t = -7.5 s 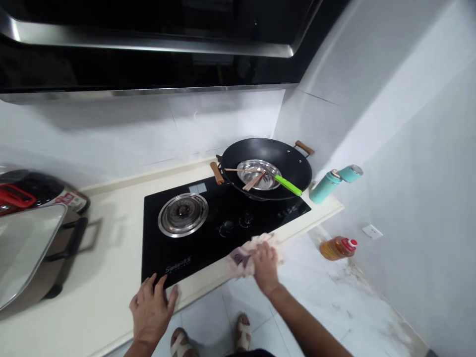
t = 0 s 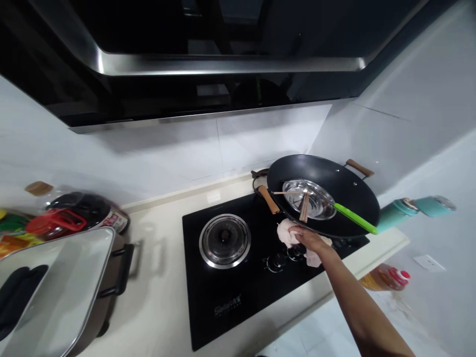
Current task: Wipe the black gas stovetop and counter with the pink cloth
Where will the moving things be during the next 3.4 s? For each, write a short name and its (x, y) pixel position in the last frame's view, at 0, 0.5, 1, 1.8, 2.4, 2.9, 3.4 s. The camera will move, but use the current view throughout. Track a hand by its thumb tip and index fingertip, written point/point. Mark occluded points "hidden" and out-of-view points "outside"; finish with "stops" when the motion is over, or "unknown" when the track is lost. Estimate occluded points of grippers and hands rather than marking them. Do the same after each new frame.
pink cloth: (299, 239) (259, 218) (220, 213) (188, 262) (236, 215) (254, 251) (218, 284)
right hand: (297, 236)/(289, 232) (257, 219)/(253, 213) (217, 215)/(212, 213) (194, 267)/(183, 268) (234, 218)/(232, 214) (245, 255)/(249, 250) (210, 286)/(210, 275)

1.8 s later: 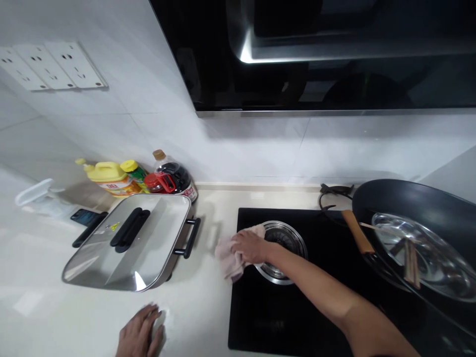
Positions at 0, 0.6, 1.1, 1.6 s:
pink cloth: (237, 250) (292, 223) (308, 273) (261, 287)
left hand: (159, 329)/(160, 315) (161, 327)/(161, 315) (164, 324)/(166, 311) (164, 324)/(169, 309)
right hand: (241, 257)/(232, 253) (290, 226)/(287, 220) (297, 273)/(300, 269) (253, 284)/(254, 274)

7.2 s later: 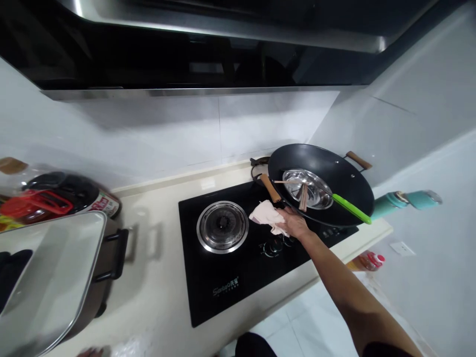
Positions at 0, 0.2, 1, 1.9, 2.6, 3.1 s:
pink cloth: (269, 216) (281, 216) (291, 264) hidden (169, 307) (176, 267)
right hand: (277, 223)/(275, 211) (287, 224)/(290, 214) (283, 275)/(290, 266) unknown

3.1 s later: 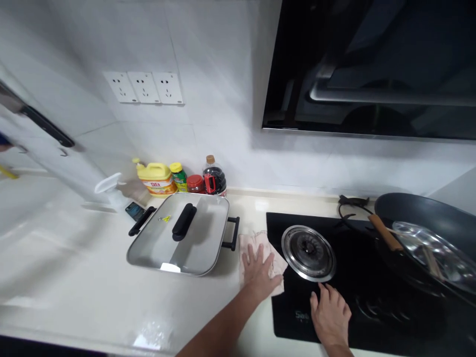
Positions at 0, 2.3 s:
pink cloth: (260, 261) (251, 220)
left hand: (282, 279)/(272, 254) (265, 220)/(259, 213)

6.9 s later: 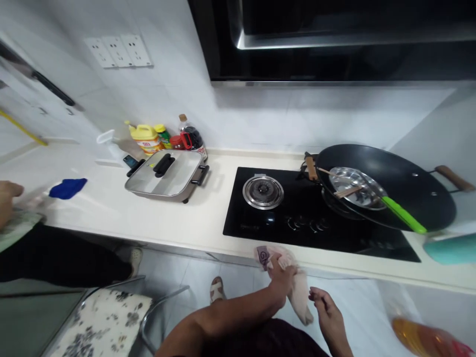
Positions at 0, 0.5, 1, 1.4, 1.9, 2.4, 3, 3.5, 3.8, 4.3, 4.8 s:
pink cloth: (286, 273) (283, 248) (274, 246) (274, 253) (277, 272) (261, 248) (259, 242) (254, 244) (254, 243) (258, 254) (265, 237)
left hand: (297, 265)/(281, 254) (269, 224)/(276, 232) (260, 250)/(253, 231) (246, 238)/(244, 228) (237, 263)/(234, 253) (233, 219)/(229, 217) (271, 256)/(259, 231) (256, 270)/(251, 273) (254, 265)/(253, 266) (239, 268)/(243, 268) (242, 221)/(237, 215)
right hand: (315, 295)/(311, 293) (295, 268)/(293, 256) (285, 267)/(277, 252) (313, 267)/(304, 259) (319, 283)/(318, 284) (305, 239)/(306, 238) (320, 246)/(324, 242) (279, 237)/(279, 228) (264, 236)/(265, 234) (278, 261)/(276, 258) (298, 230)/(299, 227)

